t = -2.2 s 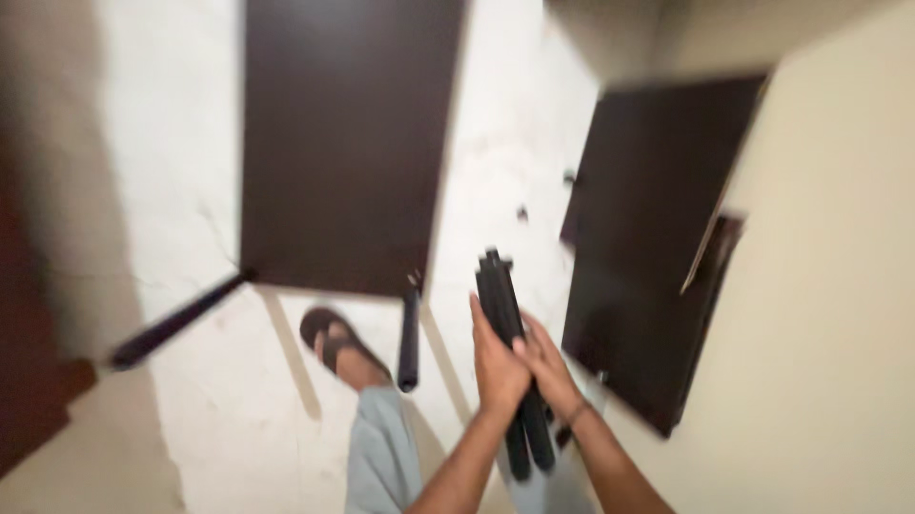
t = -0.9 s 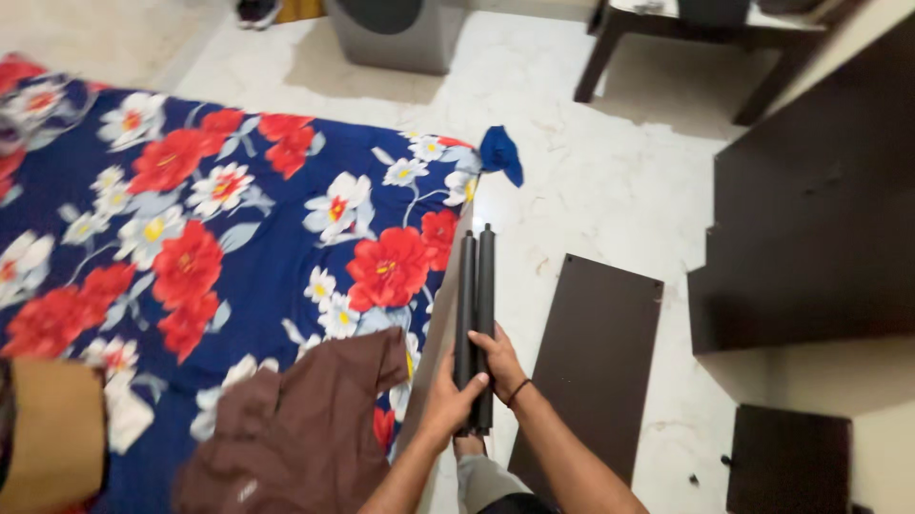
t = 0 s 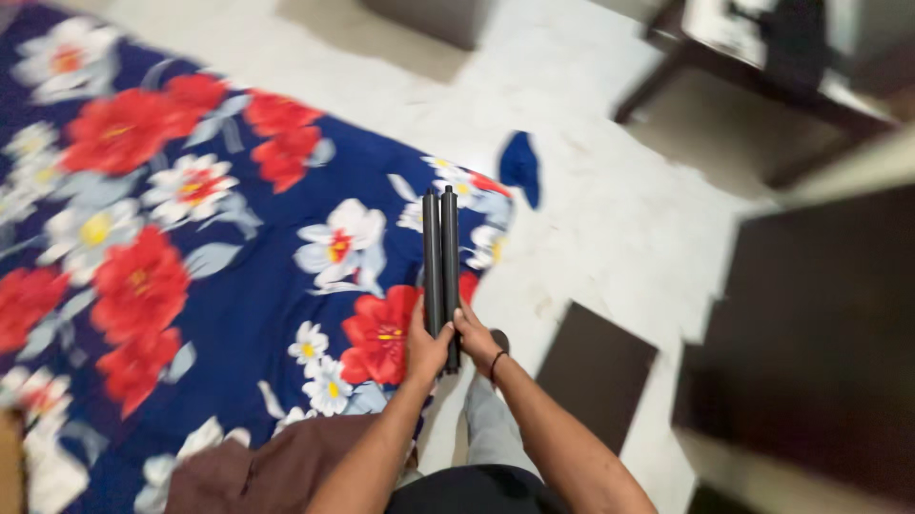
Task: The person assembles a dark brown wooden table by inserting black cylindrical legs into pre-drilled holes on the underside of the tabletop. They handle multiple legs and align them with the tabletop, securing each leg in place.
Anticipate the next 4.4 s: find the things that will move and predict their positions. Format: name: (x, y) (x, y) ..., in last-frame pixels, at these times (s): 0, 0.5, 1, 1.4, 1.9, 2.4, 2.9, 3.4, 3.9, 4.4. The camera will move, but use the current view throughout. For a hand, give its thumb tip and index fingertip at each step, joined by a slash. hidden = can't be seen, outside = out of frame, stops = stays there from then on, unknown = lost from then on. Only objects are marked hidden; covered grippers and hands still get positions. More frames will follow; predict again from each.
black cylindrical table leg: (450, 278) (449, 230) (625, 275) (691, 294) (712, 295) (694, 286) (639, 289) (603, 276) (604, 273) (611, 284)
black cylindrical table leg: (432, 274) (368, 273) stops
left hand: (452, 326)/(425, 298) (470, 282)/(444, 258) (595, 306)/(594, 280) (667, 306)/(665, 283) (699, 284)/(693, 273) (694, 275)/(696, 267) (642, 267)/(642, 269) (598, 241)/(599, 244) (599, 250)/(604, 251) (612, 267)/(614, 268)
right hand: (458, 317)/(457, 302) (455, 265)/(445, 263) (608, 287)/(593, 289) (668, 298)/(654, 296) (698, 298)/(683, 292) (673, 280)/(665, 279) (627, 266)/(623, 270) (606, 243)/(602, 248) (602, 247)/(598, 253) (603, 259)/(597, 265)

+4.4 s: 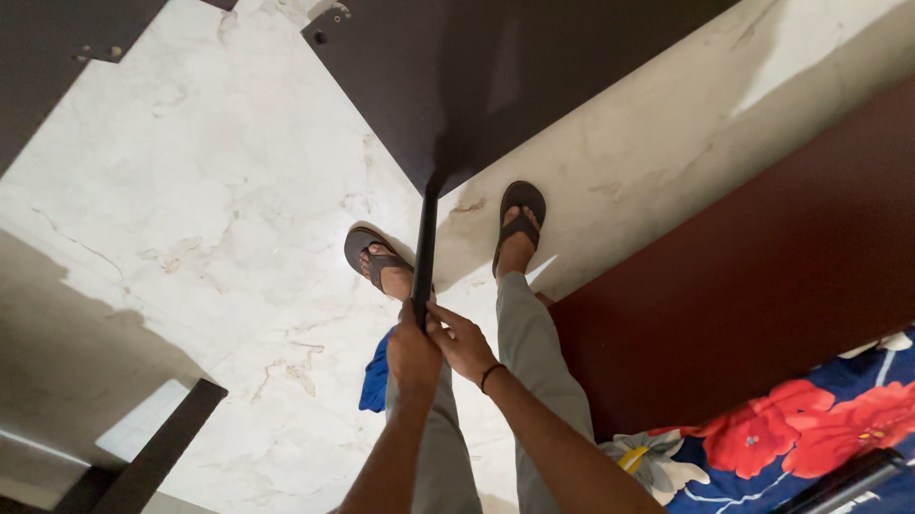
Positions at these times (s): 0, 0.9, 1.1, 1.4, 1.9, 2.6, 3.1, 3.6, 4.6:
black cylindrical table leg: (423, 266) (423, 237) (422, 231) (419, 233) (432, 226) (429, 222) (423, 223) (418, 221) (425, 227)
left hand: (427, 316)/(413, 299) (439, 271)/(438, 256) (438, 264)/(438, 251) (430, 255)/(434, 252) (417, 268)/(429, 224) (424, 253)/(438, 246) (437, 252)/(419, 245) (439, 265)/(432, 247) (425, 250)/(423, 240)
right hand: (431, 326)/(430, 304) (450, 288)/(440, 272) (451, 285)/(442, 270) (447, 286)/(441, 268) (435, 277)/(433, 244) (437, 245)/(455, 270) (450, 257)/(452, 272) (456, 279)/(441, 248) (448, 253)/(470, 239)

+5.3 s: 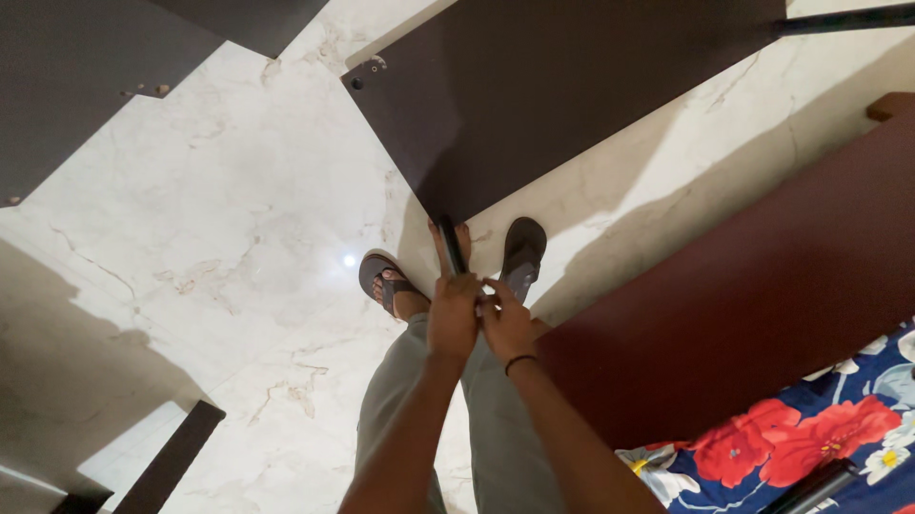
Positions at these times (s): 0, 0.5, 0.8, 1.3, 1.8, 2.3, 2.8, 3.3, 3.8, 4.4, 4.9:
left hand: (480, 301)/(481, 287) (461, 282)/(469, 280) (466, 281)/(453, 284) (451, 287)/(455, 288) (442, 294)/(449, 286) (440, 289)/(455, 287) (431, 289)/(451, 292) (433, 287)/(452, 288) (430, 286)/(444, 285) stops
right hand: (488, 296)/(485, 283) (485, 297)/(484, 284) (476, 311)/(470, 285) (464, 292)/(477, 286) (453, 301)/(468, 288) (477, 280)/(481, 289) (468, 294)/(477, 286) (463, 282)/(475, 287) (449, 298)/(464, 277) (446, 292)/(469, 262) (475, 270)/(476, 274)

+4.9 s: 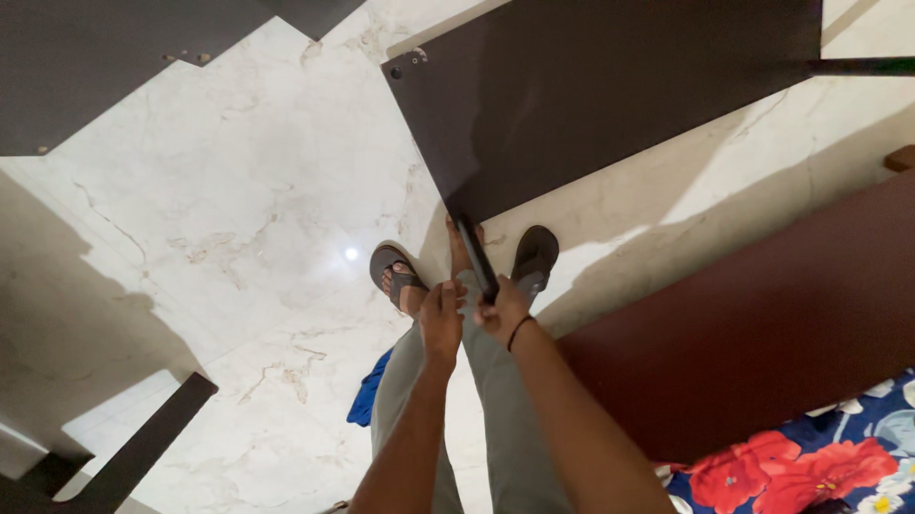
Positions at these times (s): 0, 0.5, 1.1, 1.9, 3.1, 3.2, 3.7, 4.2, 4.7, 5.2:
left hand: (447, 284)/(458, 284) (450, 280)/(460, 282) (462, 277)/(465, 275) (479, 295)/(478, 282) (461, 319)/(459, 278) (456, 329)/(451, 288) (492, 419)/(499, 374) (572, 467)/(562, 409) (869, 511)/(848, 428) outside
right hand: (493, 269)/(492, 273) (482, 270)/(482, 280) (469, 280)/(482, 253) (485, 269)/(487, 253) (482, 273)/(492, 264) (479, 292)/(494, 272) (519, 389)/(518, 348) (646, 466)/(631, 406) outside outside

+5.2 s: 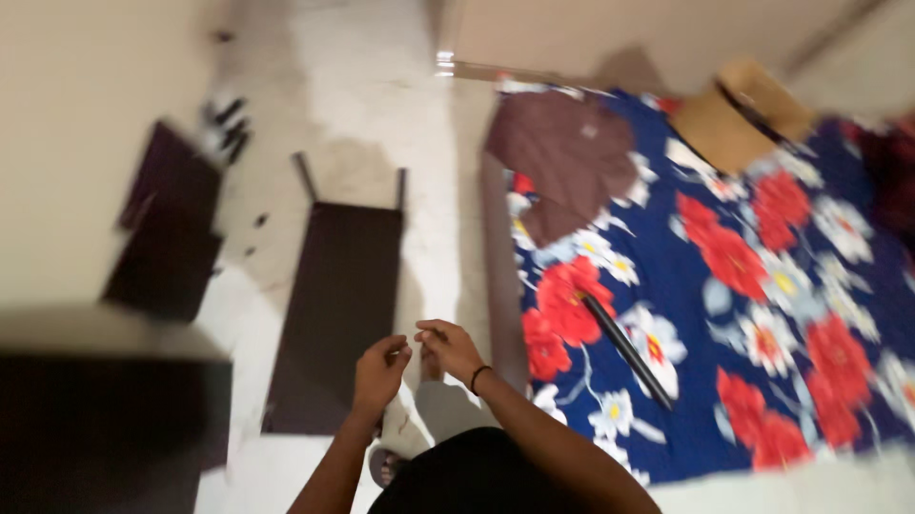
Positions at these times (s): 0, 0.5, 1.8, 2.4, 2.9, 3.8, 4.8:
black cylindrical table leg: (626, 350) (626, 350) (614, 343) (487, 307) (375, 361) (252, 384) (226, 446)
left hand: (409, 347)/(405, 336) (525, 360)/(523, 346) (507, 318)/(498, 310) (446, 349)/(452, 350) (378, 438)/(385, 415) (320, 449)/(299, 417) (264, 461)/(253, 454)
right hand: (426, 331)/(417, 324) (542, 349)/(535, 341) (560, 317)/(561, 307) (460, 353)/(450, 332) (394, 455)/(366, 441) (318, 436)/(275, 418) (273, 448)/(269, 437)

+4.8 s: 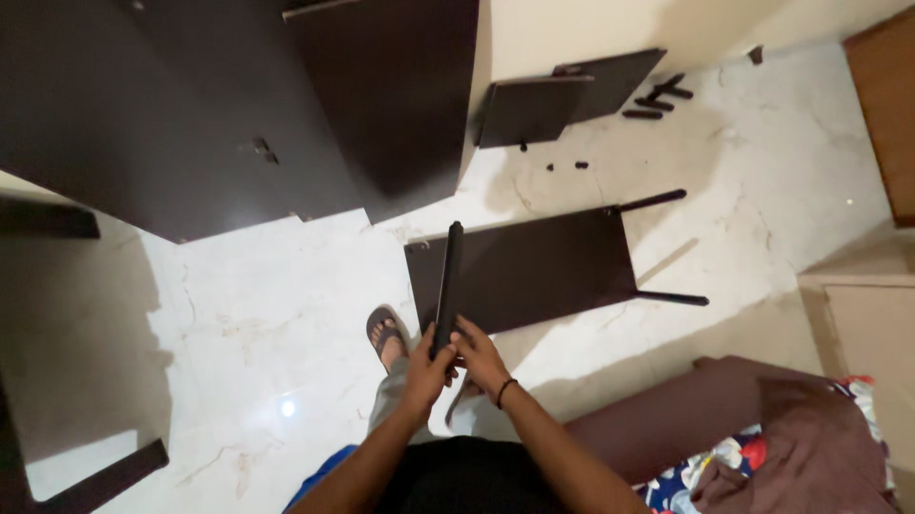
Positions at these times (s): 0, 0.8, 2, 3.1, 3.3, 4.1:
black cylindrical table leg: (448, 296) (423, 285) (414, 249) (419, 236) stops
left hand: (454, 347)/(447, 322) (429, 307)/(417, 302) (417, 264)/(406, 259) (415, 245)/(413, 243) (418, 247)/(419, 247) (425, 251)/(421, 240)
right hand: (454, 335)/(453, 318) (436, 327)/(429, 315) (421, 296)/(419, 290) (428, 301)/(427, 293) (436, 316)/(435, 309) (435, 364)/(434, 349)

